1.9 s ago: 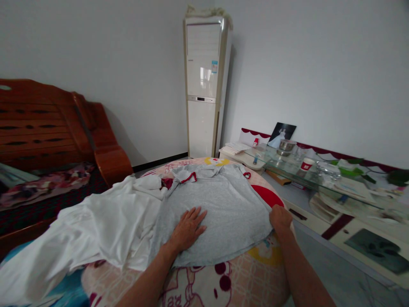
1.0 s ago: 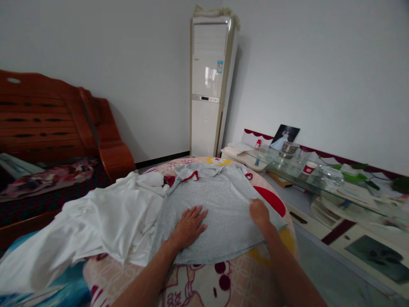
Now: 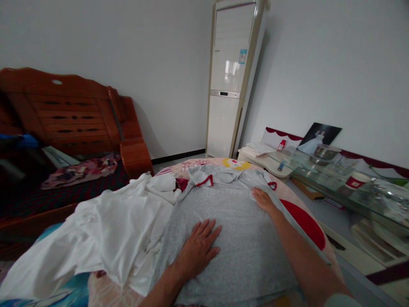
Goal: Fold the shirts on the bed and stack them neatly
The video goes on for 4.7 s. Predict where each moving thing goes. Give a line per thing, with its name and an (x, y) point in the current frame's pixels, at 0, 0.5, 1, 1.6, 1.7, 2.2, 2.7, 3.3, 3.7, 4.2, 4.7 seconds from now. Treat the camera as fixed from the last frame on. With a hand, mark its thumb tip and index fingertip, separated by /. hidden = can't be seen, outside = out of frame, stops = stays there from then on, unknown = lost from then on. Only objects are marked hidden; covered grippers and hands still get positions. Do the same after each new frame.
grey shirt with red trim: (230, 230) (234, 232) (236, 229) (239, 228) (239, 228) (236, 225) (236, 224) (237, 227) (236, 233) stops
left hand: (217, 250)/(222, 228) (217, 251)/(222, 229) (215, 251)/(222, 229) (217, 254)/(223, 229) (219, 255)/(224, 230) (213, 235)/(217, 221) (179, 226)/(190, 216) (163, 237)/(165, 233) (165, 242)/(163, 255) (171, 239)/(168, 240) (174, 259)/(167, 261)
right hand: (255, 193)/(252, 190) (253, 190)/(251, 185) (230, 189)/(227, 185) (222, 189)/(221, 184) (225, 189)/(225, 184) (269, 221)/(270, 212) (282, 233)/(284, 222) (227, 280)/(221, 257) (207, 302)/(199, 299) (213, 298)/outside (206, 305)/outside

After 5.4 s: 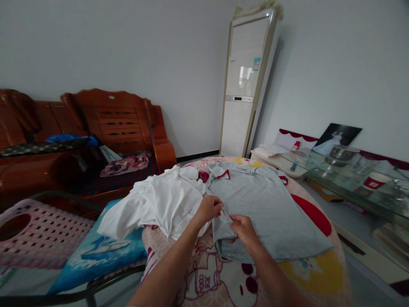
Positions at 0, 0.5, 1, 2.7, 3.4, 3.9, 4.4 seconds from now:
grey shirt with red trim: (259, 210) (258, 211) (254, 208) (247, 214) (241, 208) (241, 206) (244, 205)
left hand: (220, 206)/(223, 209) (212, 177)/(210, 172) (204, 167)/(204, 168) (202, 172)/(195, 163) (199, 173)/(198, 165) (197, 175)/(198, 167) unknown
right hand: (228, 224)/(223, 219) (228, 228)/(223, 222) (229, 233)/(225, 235) (218, 237)/(211, 225) (239, 178)/(240, 177) (240, 176)/(241, 174) (208, 222)/(203, 225)

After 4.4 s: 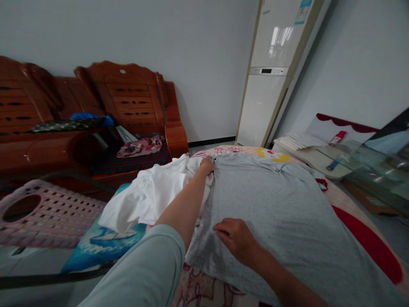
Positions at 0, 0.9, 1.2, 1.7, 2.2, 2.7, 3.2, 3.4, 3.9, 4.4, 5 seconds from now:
grey shirt with red trim: (268, 217) (275, 219) (283, 220) (287, 225) (289, 226) (289, 226) (289, 226) (286, 227) (287, 229) stops
right hand: (218, 232)/(212, 233) (208, 245)/(214, 252) (243, 251)/(234, 244) (269, 269)/(255, 247) (266, 264)/(257, 243) (263, 262)/(256, 239) (267, 267)/(255, 243) (268, 267)/(256, 243) (269, 271)/(256, 246) (276, 274)/(259, 243) (257, 249)/(251, 240)

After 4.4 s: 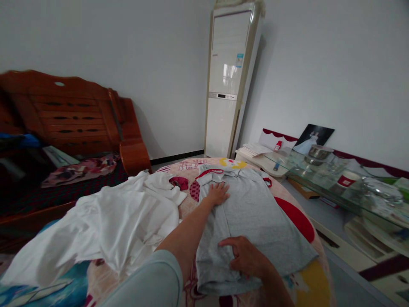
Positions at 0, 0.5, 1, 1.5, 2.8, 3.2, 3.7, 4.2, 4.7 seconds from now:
grey shirt with red trim: (244, 224) (245, 224) (244, 224) (245, 224) (227, 226) (228, 226) (226, 231) stops
left hand: (229, 192)/(228, 183) (206, 225)/(206, 211) (200, 203)/(201, 193) (205, 187)/(206, 181) (203, 185)/(203, 184) (203, 186)/(206, 186) (214, 196)/(217, 188) (233, 201)/(236, 190) (239, 198)/(241, 190)
right hand: (236, 269)/(222, 246) (219, 252)/(214, 246) (202, 283)/(198, 278) (209, 269)/(203, 272) (164, 303)/(162, 296) (164, 304)/(165, 296) (256, 219)/(252, 216) (282, 229)/(280, 230) (285, 233)/(281, 232)

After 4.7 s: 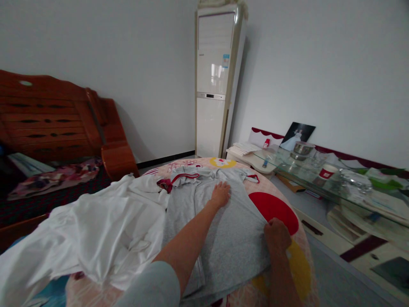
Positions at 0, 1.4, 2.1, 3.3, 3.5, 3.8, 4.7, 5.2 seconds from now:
grey shirt with red trim: (217, 229) (213, 226) (213, 222) (207, 223) (204, 228) (200, 231) stops
left hand: (229, 196)/(230, 188) (241, 182)/(243, 180) unknown
right hand: (272, 226)/(268, 226) (268, 221)/(266, 223) (243, 225)/(237, 217) (225, 249)/(215, 240) (226, 251)/(216, 243) (223, 258)/(214, 253) (215, 256)/(220, 257) (216, 265)/(216, 269)

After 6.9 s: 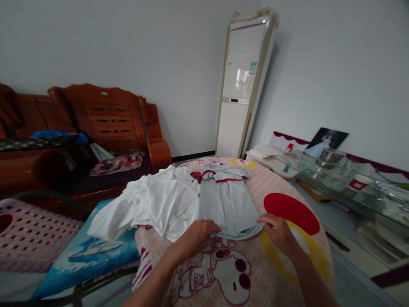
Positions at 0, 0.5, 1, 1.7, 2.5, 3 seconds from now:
grey shirt with red trim: (228, 203) (223, 190) (223, 188) (237, 218) (235, 220) (234, 213)
left hand: (206, 236)/(220, 233) (209, 188)/(215, 179) (211, 211)/(222, 203) (223, 193)/(227, 191) (220, 179)/(218, 176) (213, 170)/(212, 170)
right hand: (267, 227)/(255, 223) (247, 191)/(240, 185) (249, 208)/(242, 208) unknown

